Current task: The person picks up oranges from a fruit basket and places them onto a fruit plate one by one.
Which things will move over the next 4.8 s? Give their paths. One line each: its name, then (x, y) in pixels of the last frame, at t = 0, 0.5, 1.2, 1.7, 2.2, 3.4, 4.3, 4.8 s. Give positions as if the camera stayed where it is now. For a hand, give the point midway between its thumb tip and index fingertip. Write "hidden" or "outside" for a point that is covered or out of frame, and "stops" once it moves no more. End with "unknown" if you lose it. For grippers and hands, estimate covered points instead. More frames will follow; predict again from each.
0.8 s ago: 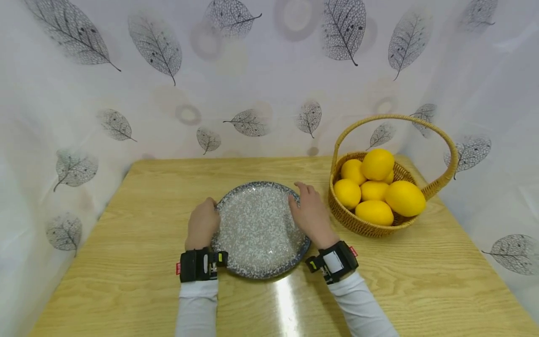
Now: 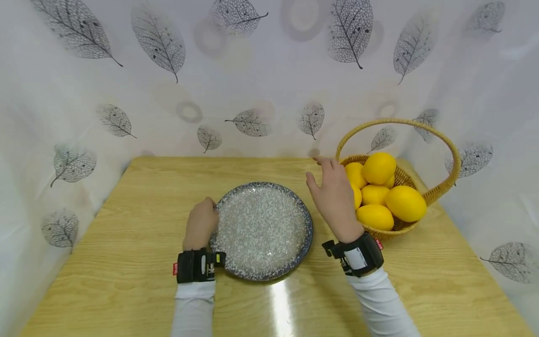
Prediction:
oval yellow-orange citrus fruit: (406, 203) (406, 203) (406, 203) (406, 203) (406, 203) (404, 202) (402, 200) (393, 186)
right hand: (311, 166) (356, 158) (386, 158) (394, 156) (389, 170) (395, 194) (391, 197) (383, 186)

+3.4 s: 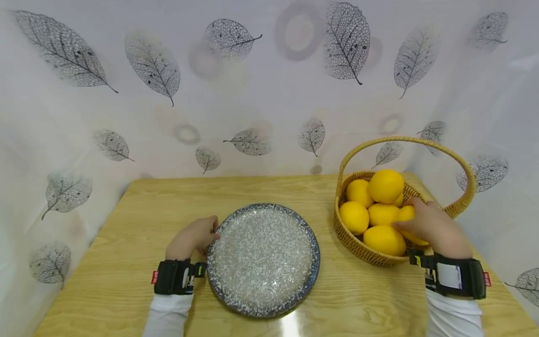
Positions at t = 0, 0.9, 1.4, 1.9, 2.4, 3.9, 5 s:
oval yellow-orange citrus fruit: (414, 226) (412, 222) (400, 209) (384, 200) (363, 197) (271, 214) (266, 221)
right hand: (404, 213) (399, 215) (389, 204) (373, 197) (355, 195) (262, 215) (258, 224)

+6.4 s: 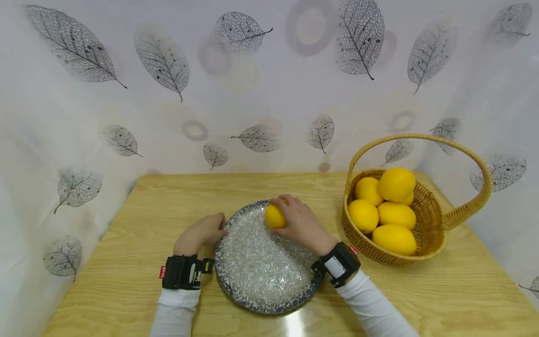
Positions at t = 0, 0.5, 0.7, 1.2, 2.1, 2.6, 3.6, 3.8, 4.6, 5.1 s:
right hand: (269, 218) (271, 217) (271, 217) (272, 217) (278, 210) (303, 196) (365, 180) (372, 178) (385, 176) (393, 175)

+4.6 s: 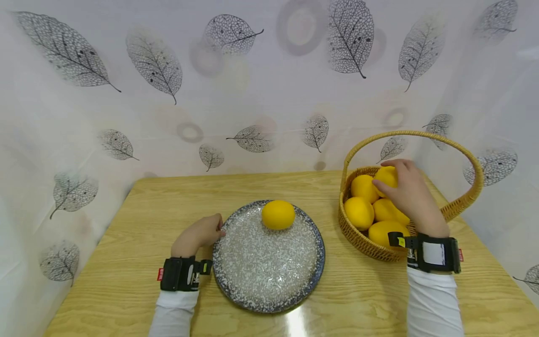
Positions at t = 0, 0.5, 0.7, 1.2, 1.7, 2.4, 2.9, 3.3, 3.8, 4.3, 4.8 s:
oval yellow-orange citrus fruit: (390, 182) (390, 180) (390, 181) (389, 181) (389, 181) (389, 180) (389, 180) (390, 179) (394, 175) (400, 171) (402, 167)
right hand: (379, 174) (387, 172) (387, 171) (387, 174) (388, 175) (387, 175) (387, 175) (388, 174) (392, 169) (397, 163) (399, 159)

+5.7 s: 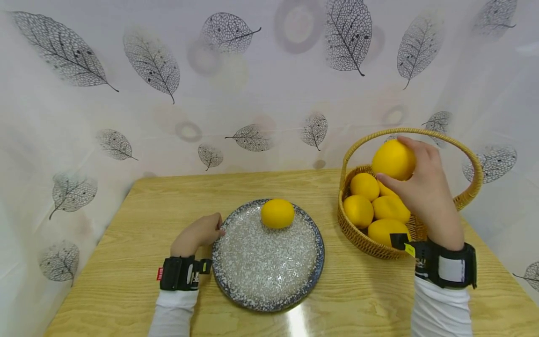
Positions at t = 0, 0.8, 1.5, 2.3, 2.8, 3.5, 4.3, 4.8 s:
oval yellow-orange citrus fruit: (394, 162) (369, 164) (352, 168) (324, 182) (312, 195) (305, 210) (299, 217) (297, 219)
right hand: (391, 156) (365, 162) (345, 167) (318, 182) (305, 198) (299, 212) (293, 220) (291, 221)

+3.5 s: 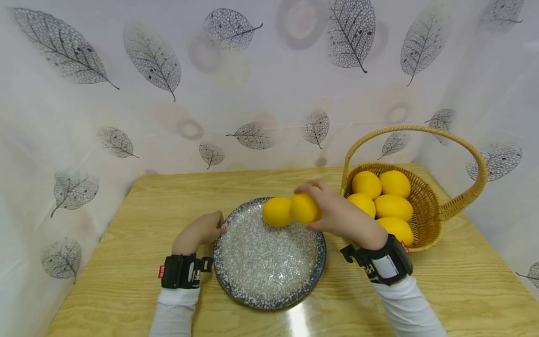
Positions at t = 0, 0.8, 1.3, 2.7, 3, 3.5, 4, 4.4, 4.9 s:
oval yellow-orange citrus fruit: (307, 209) (300, 216) stops
right hand: (300, 210) (295, 218) (292, 219) (290, 215) stops

